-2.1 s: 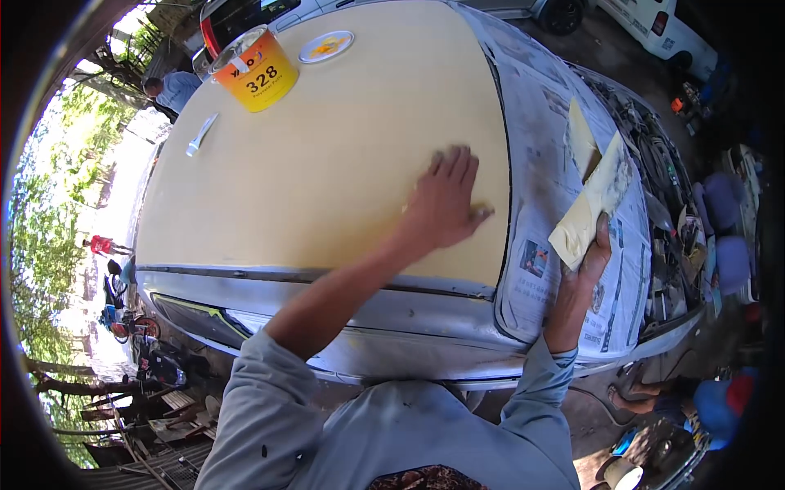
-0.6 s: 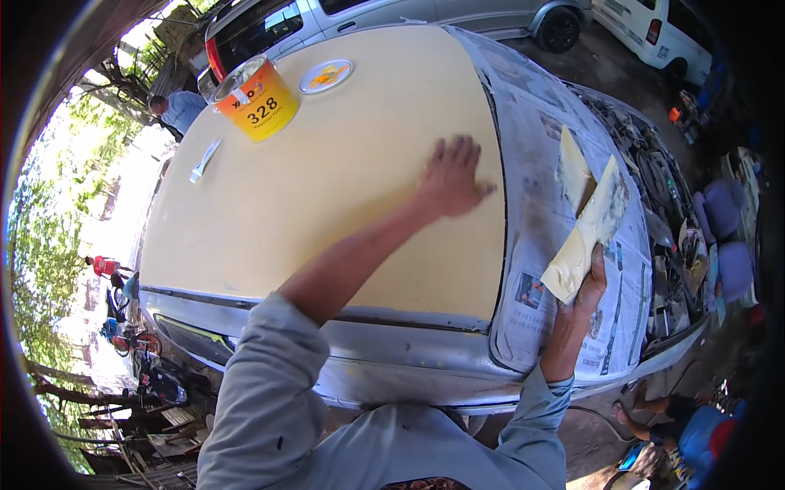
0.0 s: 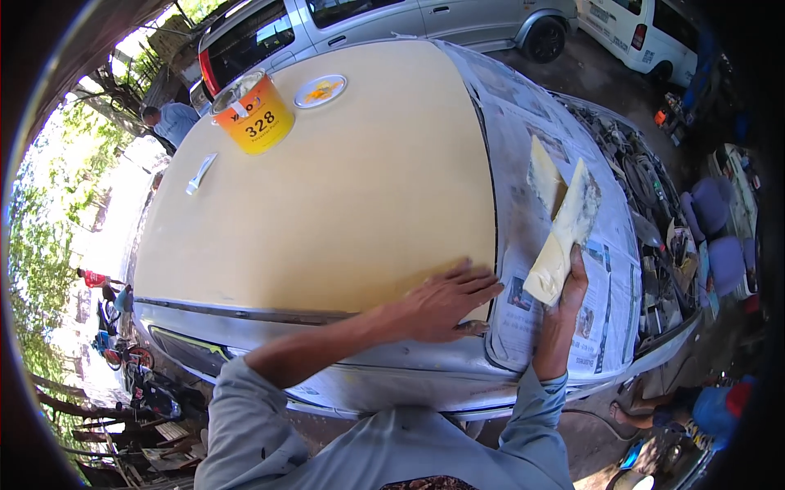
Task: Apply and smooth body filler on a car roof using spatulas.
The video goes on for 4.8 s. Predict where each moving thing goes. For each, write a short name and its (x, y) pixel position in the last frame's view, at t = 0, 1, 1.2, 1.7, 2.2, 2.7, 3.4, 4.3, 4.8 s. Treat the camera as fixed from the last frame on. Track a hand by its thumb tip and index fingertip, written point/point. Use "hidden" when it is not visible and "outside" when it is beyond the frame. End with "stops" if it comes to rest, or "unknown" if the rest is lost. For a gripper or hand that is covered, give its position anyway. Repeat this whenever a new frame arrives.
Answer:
long metal spatula with filler: (565, 230) (493, 180) (492, 186) (540, 188) (539, 188) (543, 189) (540, 188) (543, 193) (544, 195)
small rectangular filler spreader: (546, 178) (457, 199) (433, 217) (436, 166) (440, 141) (433, 158) (448, 170) (398, 173) (390, 151)
left hand: (481, 315)/(497, 267) (439, 221)/(468, 219) (421, 245)/(446, 241) (406, 170)/(436, 174) (412, 142)/(446, 149) (404, 162)/(437, 166) (421, 177)/(452, 183) (382, 182)/(407, 186) (372, 160)/(398, 160)
right hand: (576, 248)/(558, 230) (516, 178)/(491, 177) (515, 187)/(503, 187) (562, 193)/(543, 186) (559, 196)/(542, 189) (563, 197)/(545, 189) (560, 195)/(542, 189) (564, 197)/(546, 193) (565, 201)/(549, 196)

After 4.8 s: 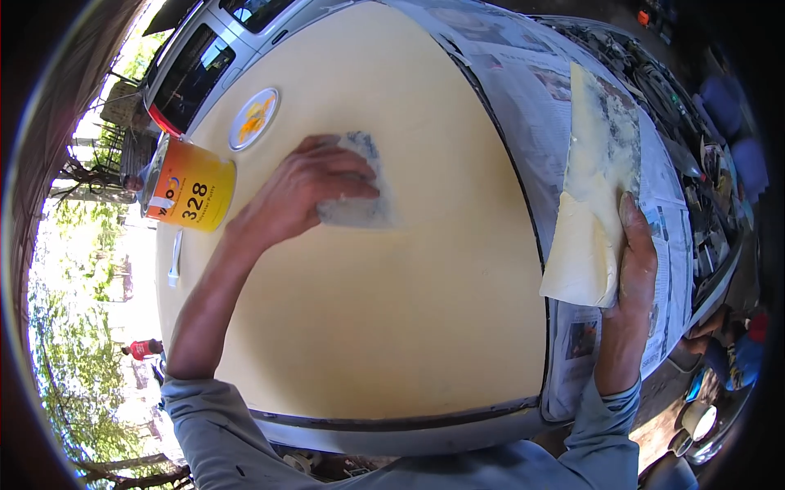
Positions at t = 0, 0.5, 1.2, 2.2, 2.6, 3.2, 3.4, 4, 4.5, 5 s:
long metal spatula with filler: (596, 186) (591, 183) (479, 427) (472, 462) (458, 333) (479, 406) (462, 404) (476, 403) (435, 422) (444, 422)
small rectangular filler spreader: (356, 183) (345, 156) (344, 463) outside outside outside outside outside outside outside
left hand: (335, 205)/(372, 192) (326, 175)/(364, 162) (337, 458)/(373, 484) outside outside outside outside outside outside outside
right hand: (630, 197)/(602, 184) (625, 196)/(596, 181) (526, 449)/(485, 394) outside/(474, 448) (560, 400)/(536, 378) (504, 435)/(482, 398) (504, 413)/(469, 413) (493, 422)/(476, 391) (453, 442)/(436, 409) (454, 434)/(431, 411)

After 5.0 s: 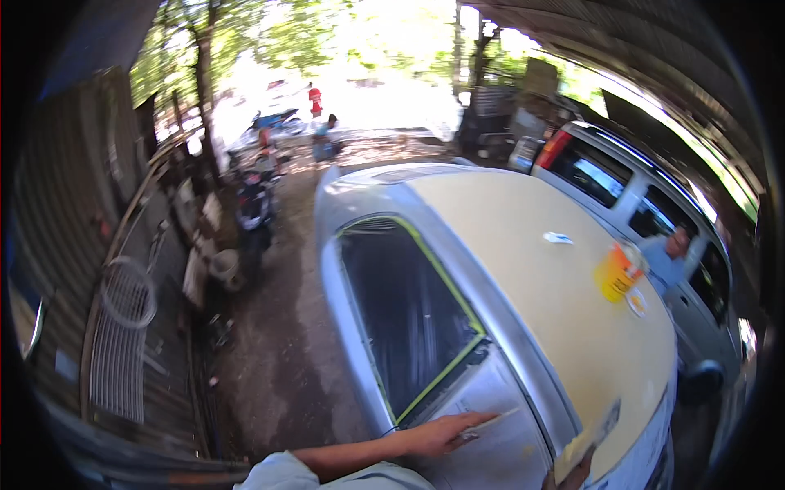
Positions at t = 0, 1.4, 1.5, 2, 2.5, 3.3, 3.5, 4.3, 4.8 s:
long metal spatula with filler: (587, 441) (630, 449) (638, 454) (625, 474) (610, 488) outside outside (626, 480) (628, 477)
small rectangular filler spreader: (486, 423) (607, 452) (603, 457) (643, 374) (645, 372) (649, 366) (644, 368) (621, 406) (604, 434)
left hand: (468, 439)/(497, 415) (594, 455)/(612, 468) (591, 457)/(606, 469) (638, 364)/(646, 376) (644, 362)/(649, 373) (646, 365)/(650, 372) (642, 364)/(646, 368) (615, 401)/(626, 409) (599, 432)/(608, 438)
right hand: (593, 446)/(581, 435) (634, 457)/(630, 449) (642, 462)/(639, 454) (628, 480)/(622, 477) outside outside outside outside/(621, 488) (617, 489)/(625, 486)

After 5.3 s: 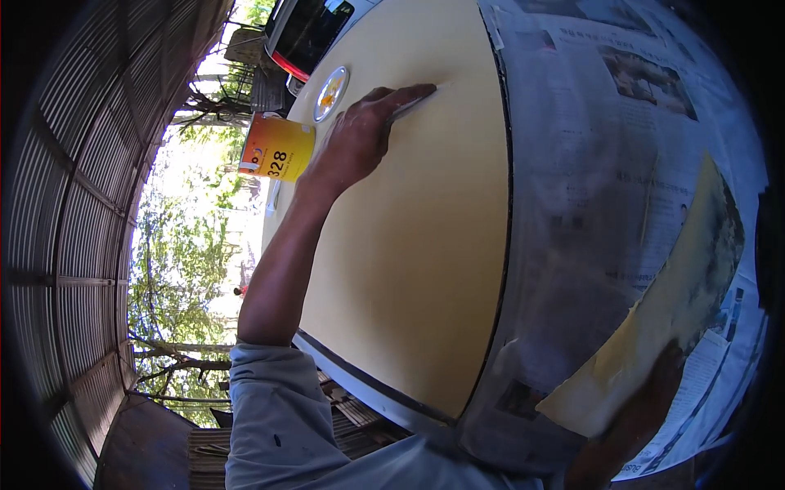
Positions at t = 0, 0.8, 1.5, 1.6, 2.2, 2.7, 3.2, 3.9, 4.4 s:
long metal spatula with filler: (669, 306) (675, 314) (659, 306) (657, 305) (550, 294) (635, 306) (640, 311) (650, 307) (635, 306)
small rectangular filler spreader: (412, 103) (426, 100) (433, 296) (434, 317) (462, 430) (392, 138) (409, 84) (428, 210) (427, 352)
left hand: (387, 121)/(424, 90) (397, 116)/(433, 92) (406, 314)/(455, 281) (409, 337)/(456, 306) (438, 459)/(468, 463) (365, 162)/(396, 127) (387, 101)/(421, 72) (393, 228)/(439, 196) (413, 370)/(450, 348)
right hand: (666, 369)/(665, 348) (661, 378)/(675, 347) (629, 370)/(670, 327) (635, 378)/(670, 325) (563, 371)/(566, 336) (646, 340)/(634, 317) (644, 354)/(642, 335) (655, 371)/(660, 337) (610, 370)/(637, 330)

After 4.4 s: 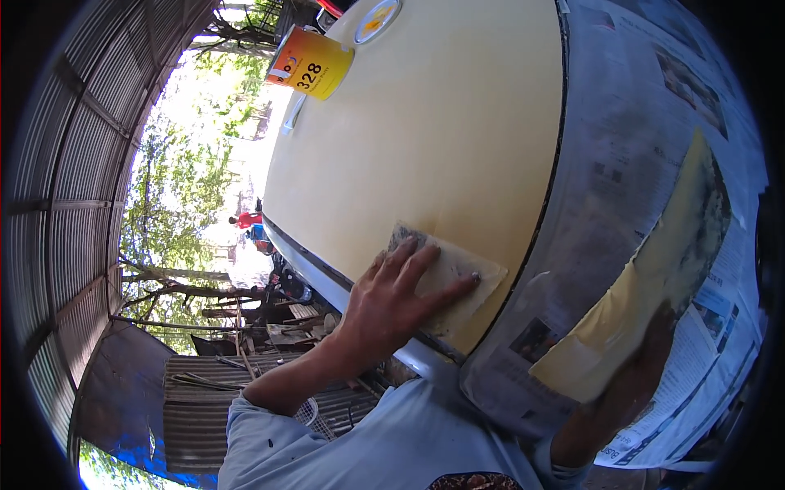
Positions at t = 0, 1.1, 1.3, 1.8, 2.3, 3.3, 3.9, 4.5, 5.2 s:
long metal spatula with filler: (656, 276) (629, 275) (632, 281) (631, 283) (628, 280) (533, 262) (316, 343) (330, 328) (668, 255)
small rectangular filler spreader: (444, 282) (460, 32) (465, 35) (477, 48) (465, 170) (444, 385) (311, 367) (300, 364) (362, 310)
left hand: (424, 301)/(470, 281) (432, 43)/(473, 24) (439, 43)/(478, 27) (447, 58)/(482, 40) (423, 180)/(482, 160) (421, 409)/(432, 423) (316, 382)/(319, 392) (307, 374)/(290, 374) (343, 301)/(378, 298)
right hand: (624, 334)/(655, 300) (633, 315)/(630, 291) (627, 326)/(634, 298) (623, 333)/(631, 304) (625, 329)/(620, 303) (531, 322)/(543, 281) (319, 373)/(337, 359) (326, 344)/(342, 322) (667, 321)/(669, 262)

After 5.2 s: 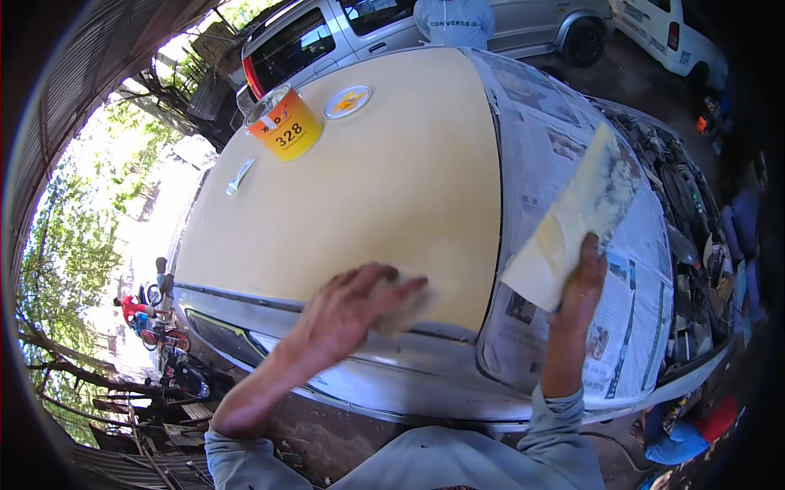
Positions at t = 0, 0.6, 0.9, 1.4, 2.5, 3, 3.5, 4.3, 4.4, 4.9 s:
long metal spatula with filler: (577, 217) (582, 253) (588, 255) (582, 256) (584, 269) (580, 270) (578, 257) (578, 265) (580, 260) (581, 272)
small rectangular filler spreader: (400, 306) (427, 126) (416, 195) (423, 181) (439, 137) (436, 201) (424, 299) (437, 121) stops
left hand: (371, 309)/(421, 285) (407, 131)/(423, 123) (388, 210)/(415, 184) (393, 194)/(429, 170) (419, 139)/(444, 131) (410, 207)/(448, 191) (414, 320)/(441, 293) (420, 125)/(445, 118) stops
right hand: (590, 239)/(577, 224) (596, 266)/(585, 262) (600, 271)/(589, 269) (594, 275)/(583, 274) (596, 291)/(587, 291) (593, 299)/(589, 294) (584, 287)/(588, 276) (591, 289)/(581, 289) (587, 290)/(579, 284) (594, 297)/(586, 296)

